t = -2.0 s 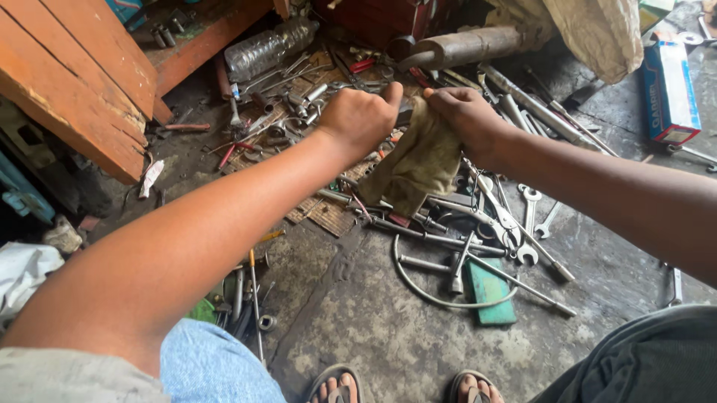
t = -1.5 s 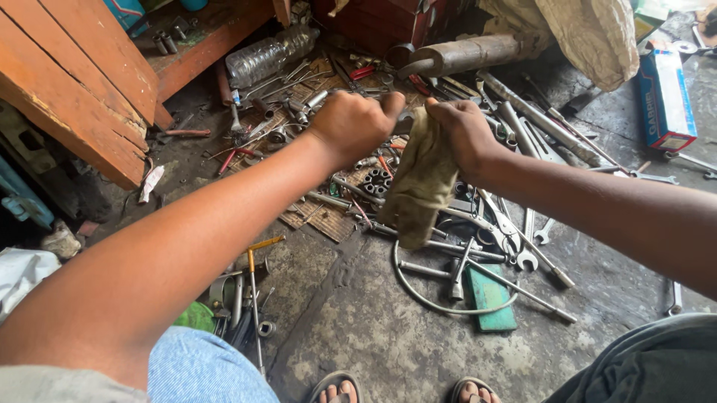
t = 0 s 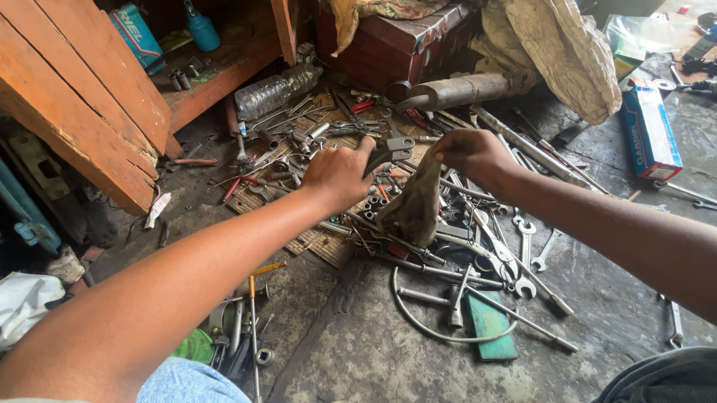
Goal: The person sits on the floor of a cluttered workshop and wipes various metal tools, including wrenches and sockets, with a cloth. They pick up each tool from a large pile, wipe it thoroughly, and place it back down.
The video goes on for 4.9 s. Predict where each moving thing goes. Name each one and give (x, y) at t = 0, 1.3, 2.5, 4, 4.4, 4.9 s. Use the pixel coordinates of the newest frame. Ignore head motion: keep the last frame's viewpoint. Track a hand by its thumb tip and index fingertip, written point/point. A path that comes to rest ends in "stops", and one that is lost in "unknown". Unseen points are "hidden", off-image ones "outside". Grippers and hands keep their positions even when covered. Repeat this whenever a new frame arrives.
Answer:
dirty olive-green cloth: (417, 201) (419, 209) (429, 248) (434, 219) (416, 213) (436, 214)
dark metal tool with forked end: (388, 152) (404, 153) (418, 183) (416, 185) (411, 162) (414, 173)
left hand: (376, 166)/(366, 155) (381, 176)/(384, 162) (386, 176)/(405, 157) (381, 183)/(394, 168) (395, 188)/(389, 183) (414, 194)/(405, 204)
right hand: (441, 160)/(435, 156) (424, 153)/(418, 164) (430, 178)/(425, 180) (456, 154)/(454, 160) (435, 148)/(421, 138) (435, 165)/(433, 154)

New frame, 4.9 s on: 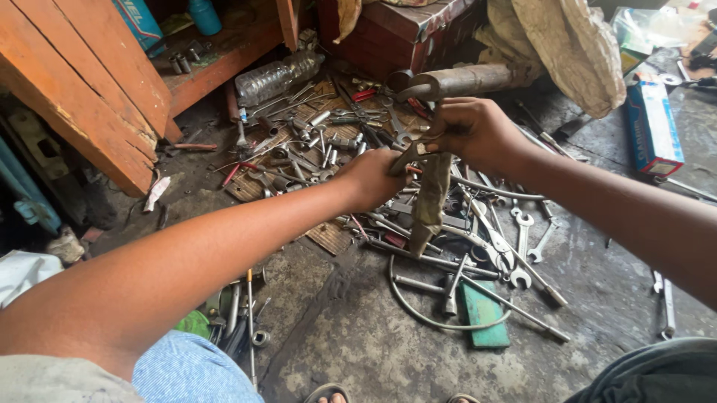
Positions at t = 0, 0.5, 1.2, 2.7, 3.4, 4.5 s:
dirty olive-green cloth: (431, 198) (409, 229) (406, 234) (407, 221) (401, 221) (410, 202)
dark metal tool with forked end: (410, 157) (411, 195) (408, 193) (406, 187) (399, 179) (392, 160)
left hand: (410, 178)/(400, 188) (405, 218)/(392, 214) (406, 220)/(392, 221) (391, 210)/(384, 201) (385, 202)/(377, 193) (388, 171)/(375, 170)
right hand: (431, 149)/(430, 138) (425, 189)/(420, 180) (426, 182)/(407, 180) (423, 177)/(425, 168) (416, 167)/(413, 160) (425, 137)/(424, 136)

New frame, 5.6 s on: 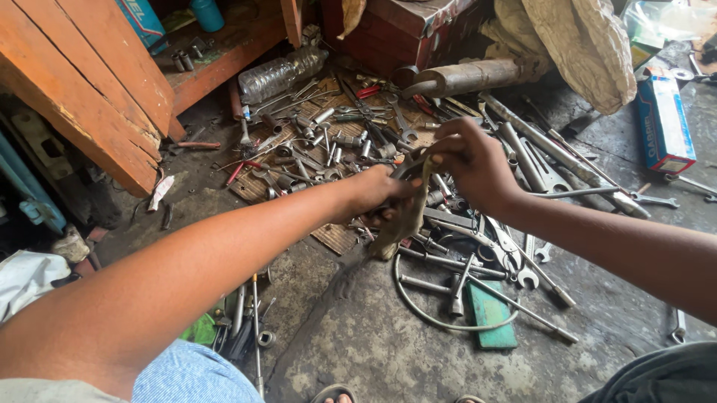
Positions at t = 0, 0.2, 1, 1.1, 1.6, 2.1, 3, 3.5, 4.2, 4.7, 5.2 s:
dirty olive-green cloth: (406, 215) (406, 215) (411, 217) (415, 220) (430, 222) (415, 228) (413, 243) (423, 249) (420, 245) stops
dark metal tool with forked end: (408, 168) (411, 163) (403, 192) (406, 195) (415, 196) (402, 194) hidden hidden hidden (413, 206) (410, 203)
left hand: (419, 186)/(402, 206) (426, 178)/(417, 194) (422, 198)/(416, 217) (429, 202)/(420, 213) (430, 208)/(424, 220) (418, 203)/(411, 213) (421, 214)/(417, 224) (414, 230)/(414, 222) (427, 223)/(426, 213) (420, 226)/(411, 223) (421, 228)/(412, 222)
right hand: (437, 156)/(439, 140) (436, 150)/(435, 136) (421, 188)/(410, 176) (432, 190)/(411, 181) (439, 183)/(422, 184) (437, 183)/(399, 173) (427, 199)/(385, 190) (417, 225)/(381, 196) (413, 216)/(385, 183) (418, 221)/(392, 180) (417, 221)/(399, 185)

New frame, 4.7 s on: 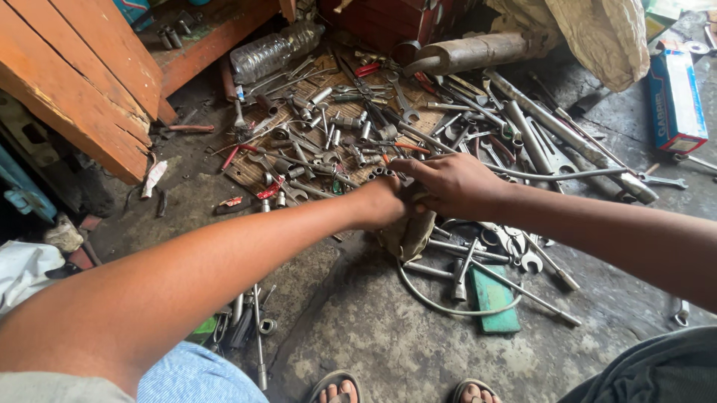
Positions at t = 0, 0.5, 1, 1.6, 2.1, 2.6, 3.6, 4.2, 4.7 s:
dirty olive-green cloth: (410, 233) (413, 234) (414, 228) (487, 108) (525, 135) (443, 133) (443, 99) (431, 126) (420, 169)
dark metal tool with forked end: (410, 190) (407, 188) (415, 182) (393, 110) (384, 116) (399, 111) (418, 107) (432, 83) (426, 104)
left hand: (418, 212)/(408, 208) (418, 213)/(409, 208) (427, 205)/(419, 203) (407, 137)/(389, 148) (391, 97)/(390, 146) (411, 156)/(415, 130) (417, 119)/(435, 110) (418, 123)/(429, 103) (415, 139)/(425, 122)
right hand: (415, 207)/(388, 164) (413, 208)/(395, 169) (423, 197)/(396, 155) (582, 52)/(584, 30) (540, 67)/(536, 82) (458, 105)/(451, 100) (452, 126)/(443, 117) (444, 148)/(430, 135) (449, 148)/(433, 143)

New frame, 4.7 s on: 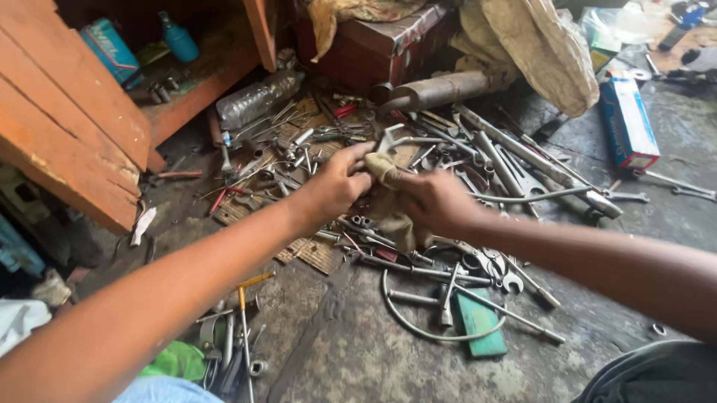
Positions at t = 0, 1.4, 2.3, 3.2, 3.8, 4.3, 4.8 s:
dirty olive-green cloth: (389, 201) (390, 177) (401, 212) (365, 233) (378, 235) (354, 250) (375, 241)
dark metal tool with forked end: (384, 146) (374, 175) (364, 161) (377, 179) (379, 174) (383, 185) (384, 191)
left hand: (377, 177)/(386, 160) (370, 174)/(367, 103) (375, 175)/(361, 162) (397, 217)/(393, 188) (378, 205)/(384, 194) (366, 209)/(367, 206) (361, 193)/(363, 195)
right hand: (412, 180)/(398, 177) (401, 174)/(387, 168) (411, 176)/(406, 168) (401, 195)/(392, 170) (394, 181)/(403, 157) (391, 197)/(389, 197) (384, 185)/(382, 184)

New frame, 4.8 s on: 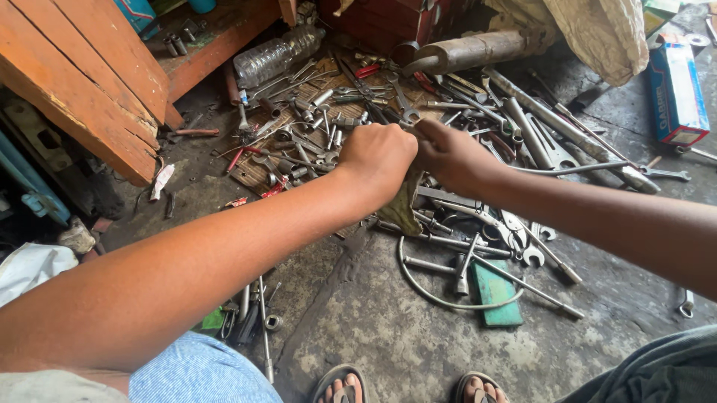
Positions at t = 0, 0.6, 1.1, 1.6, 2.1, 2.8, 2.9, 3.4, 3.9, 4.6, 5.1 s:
dirty olive-green cloth: (401, 206) (401, 211) (407, 183) (413, 211) (428, 172) (420, 174) (415, 188) (406, 201) (440, 169) (499, 227) (470, 131)
dark metal tool with forked end: (416, 153) (416, 160) (398, 142) (402, 141) (399, 135) (396, 127) (395, 138) (398, 136) (405, 120) hidden hidden
left hand: (390, 154)/(391, 156) (389, 161)/(390, 164) (378, 143)/(373, 144) (384, 144)/(380, 142) (392, 118)/(394, 118) (395, 138)/(379, 130) (401, 148)/(385, 140) (396, 156)/(388, 150) (408, 138)/(405, 130) (469, 213)/(462, 210) (446, 122)/(431, 118)
right hand: (416, 146)/(413, 146) (420, 151)/(407, 151) (419, 137)/(413, 151) (419, 146)/(418, 148) (431, 116)/(426, 109) (431, 131)/(419, 135) (431, 158)/(416, 155) (422, 167)/(394, 158) (452, 123)/(421, 126) (474, 115)/(480, 109) (472, 47)/(458, 73)

